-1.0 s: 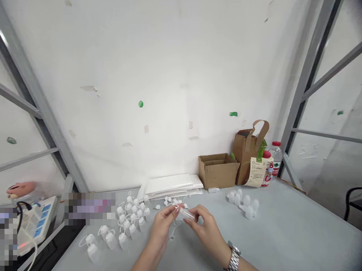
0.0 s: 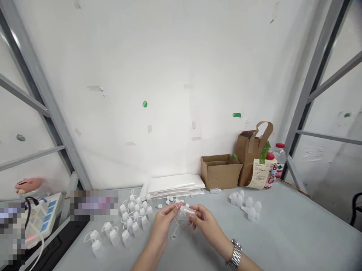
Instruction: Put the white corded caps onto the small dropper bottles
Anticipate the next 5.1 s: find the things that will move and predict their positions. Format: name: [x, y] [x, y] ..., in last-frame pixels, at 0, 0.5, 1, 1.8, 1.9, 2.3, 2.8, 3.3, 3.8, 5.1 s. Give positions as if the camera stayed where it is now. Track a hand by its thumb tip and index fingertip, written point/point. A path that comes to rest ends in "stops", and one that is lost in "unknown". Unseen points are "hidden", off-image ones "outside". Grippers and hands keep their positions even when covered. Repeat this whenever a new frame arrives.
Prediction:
small translucent dropper bottle: [189, 212] [189, 214] [187, 216] [191, 212] [191, 212] [193, 206] [190, 214] [190, 215] [191, 217] outside
white corded cap: [182, 209] [181, 209] [182, 210] [186, 205] [186, 204] [188, 200] [182, 210] [182, 211] [182, 213] [115, 262]
left hand: [181, 205]/[183, 203] [181, 205]/[183, 204] [183, 207]/[184, 205] [187, 210]/[186, 217] [187, 210]/[186, 217] [179, 202]/[181, 203] [174, 201]/[180, 200] [174, 201]/[181, 201] [178, 202]/[184, 204] [122, 262]/[118, 258]
right hand: [188, 212]/[188, 212] [186, 214]/[189, 218] [188, 211]/[189, 224] [193, 203]/[195, 217] [194, 203]/[196, 217] [196, 202]/[195, 214] [189, 212]/[190, 225] [189, 212]/[190, 226] [188, 217]/[188, 225] [188, 216]/[178, 223]

